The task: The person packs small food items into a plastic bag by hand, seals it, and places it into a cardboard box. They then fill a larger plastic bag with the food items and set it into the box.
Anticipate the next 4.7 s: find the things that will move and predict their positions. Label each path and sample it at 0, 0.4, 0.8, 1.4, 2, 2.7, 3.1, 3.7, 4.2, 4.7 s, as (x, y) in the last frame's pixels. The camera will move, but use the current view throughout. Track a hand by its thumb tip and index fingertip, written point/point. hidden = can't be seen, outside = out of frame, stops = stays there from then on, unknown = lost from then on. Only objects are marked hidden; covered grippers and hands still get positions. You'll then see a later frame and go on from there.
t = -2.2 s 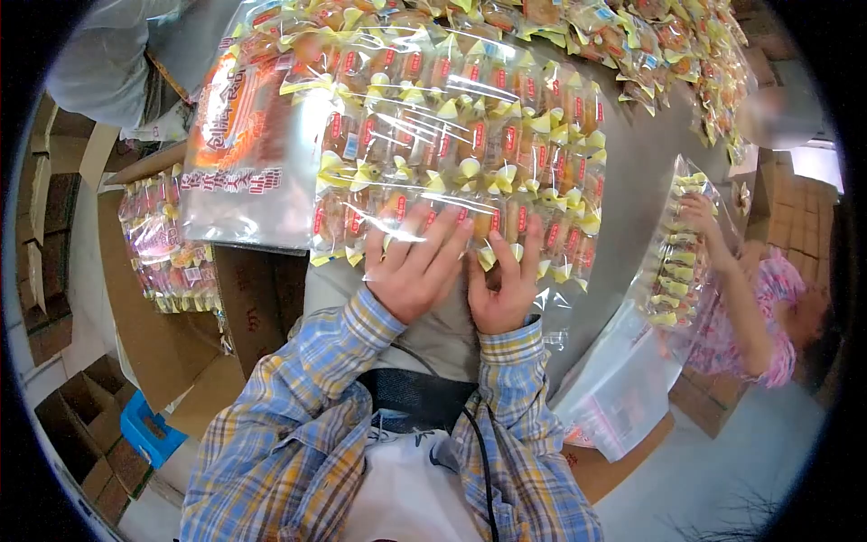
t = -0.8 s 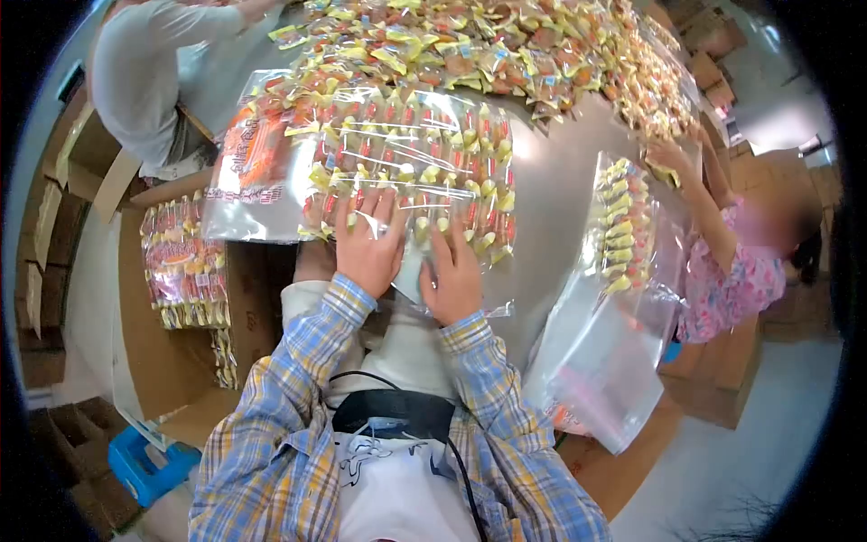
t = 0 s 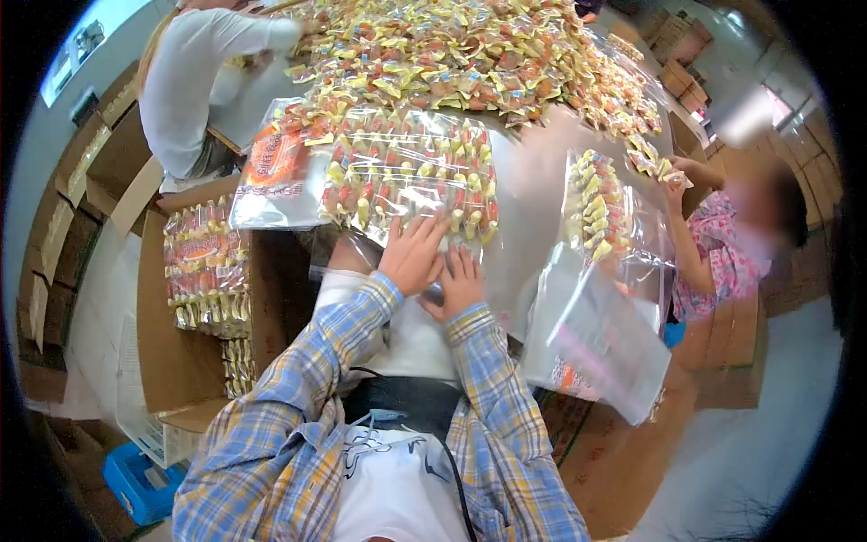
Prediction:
left hand: (441, 255)/(444, 222) (403, 267)/(408, 242) (443, 242)/(440, 231) (467, 246)/(467, 232) (487, 237)/(473, 238) (426, 288)/(438, 264) (359, 279)/(357, 257) (350, 275)/(348, 272) (350, 273)/(356, 276) (330, 259)/(337, 264)
right hand: (423, 298)/(442, 254) (457, 305)/(464, 288) (460, 280)/(464, 270) (461, 298)/(463, 289) (459, 320)/(453, 312) (513, 444)/(515, 446) (496, 384)/(499, 384) (380, 244)/(385, 243) (350, 269)/(364, 258) (403, 262)/(408, 249)

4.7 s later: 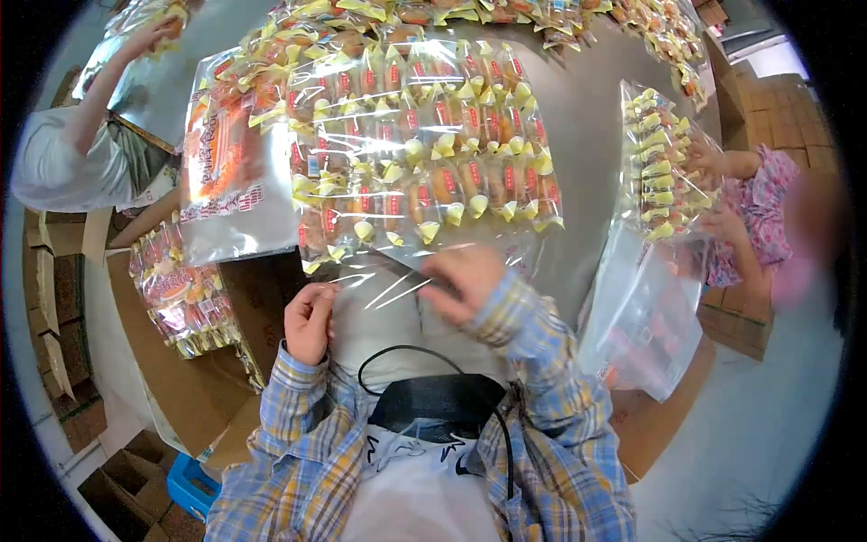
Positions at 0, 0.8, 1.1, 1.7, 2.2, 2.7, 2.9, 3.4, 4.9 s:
clear bag filled with wrapped snacks: (423, 149) (422, 147) (423, 153) (419, 158) (424, 180) (421, 151) (419, 152) (429, 160) (430, 175)
left hand: (328, 290)/(337, 290) (334, 298)/(329, 285) (318, 315)/(303, 297) (315, 325)/(306, 319) (289, 310)/(282, 300) (279, 191)/(290, 213) (284, 177)/(287, 194) (292, 159)/(300, 178) (294, 190)/(304, 194)
right hand: (430, 295)/(432, 270) (460, 256)/(460, 207) (544, 307)/(531, 276) (569, 305)/(560, 292) (579, 293)/(587, 290) (579, 192)/(571, 196) (580, 178)/(577, 186) (585, 185)/(577, 194) (568, 221)/(564, 219)

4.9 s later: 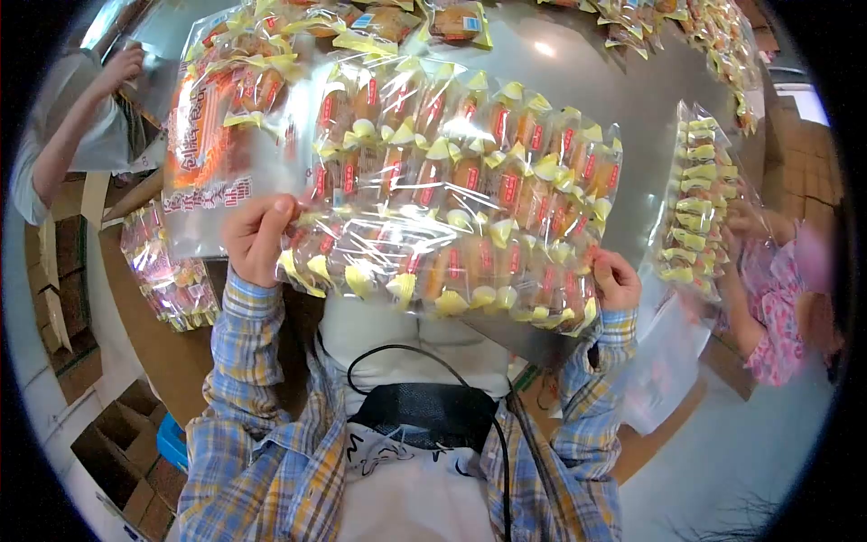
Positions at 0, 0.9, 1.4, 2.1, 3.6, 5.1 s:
clear bag filled with wrapped snacks: (450, 192) (449, 192) (455, 192) (469, 192) (459, 182) (445, 297)
left hand: (282, 202)/(295, 203) (299, 207)/(286, 200) (300, 217)/(295, 213) (379, 234)/(312, 254) (383, 222)/(300, 170) (278, 353)/(271, 244)
right hand: (595, 259)/(590, 254) (596, 247)/(612, 248) (587, 245)/(602, 248) (588, 243)/(599, 248) (552, 248)/(571, 225) (562, 390)/(655, 337)

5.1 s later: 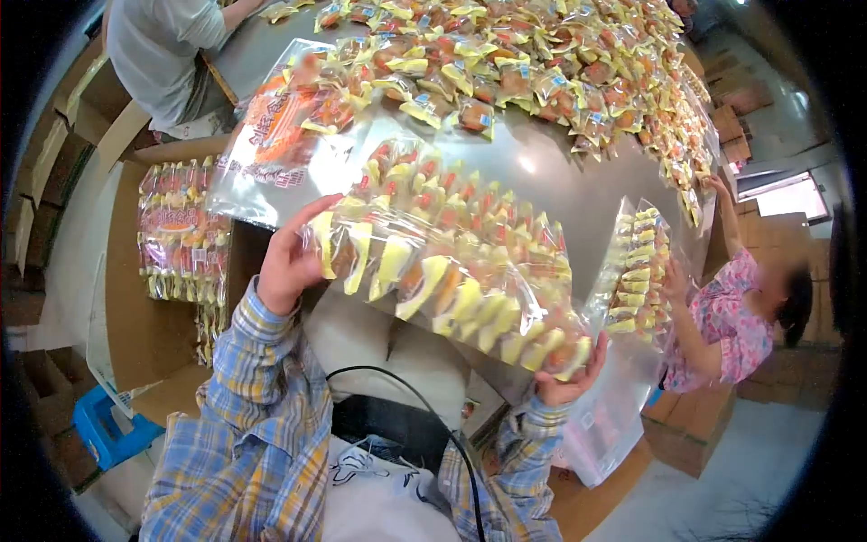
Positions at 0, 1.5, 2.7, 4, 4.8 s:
clear bag filled with wrapped snacks: (454, 257) (490, 244) (462, 290) (465, 294) (444, 332)
left hand: (328, 256)/(336, 199) (400, 199)/(395, 137) (459, 277)/(453, 192) (429, 212)/(416, 147) (346, 277)/(345, 227)
right hand: (530, 374)/(601, 334) (567, 282)/(645, 241) (470, 272)/(492, 217) (556, 278)/(593, 266) (540, 354)/(557, 312)

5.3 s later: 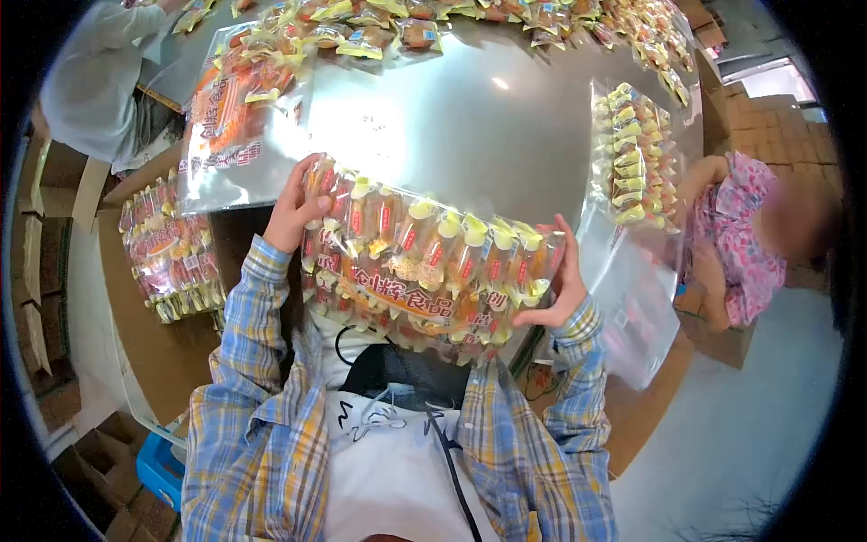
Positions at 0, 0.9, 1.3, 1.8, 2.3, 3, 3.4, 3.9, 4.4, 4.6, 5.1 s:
clear bag filled with wrapped snacks: (423, 264) (423, 270) (388, 293) (279, 362) (122, 388) (147, 281) (128, 250) (132, 234) (155, 222) (159, 229) (135, 206)
empty clear bag with orange label: (244, 119) (244, 119) (244, 119) (244, 119) (244, 119) (244, 119) (244, 119) (244, 119) (243, 108) (245, 105) (244, 100)
left hand: (327, 200)/(321, 157) (328, 255)/(319, 212) (298, 300)/(285, 243) (229, 393)/(189, 320) (119, 441)/(109, 417) (180, 365)/(186, 354) (178, 282)/(164, 286) (132, 219)/(107, 205) (162, 196)/(147, 181) (164, 195)/(148, 178) (213, 157)/(190, 115)
right hand: (514, 320)/(554, 220) (491, 315)/(529, 255) (513, 275)/(495, 243) (451, 357)/(469, 271) (180, 364)/(156, 276) (162, 222)/(175, 211) (174, 250)/(160, 197) (266, 171)/(262, 115) (287, 135)/(282, 120) (288, 125)/(286, 113) (241, 98)/(241, 76)

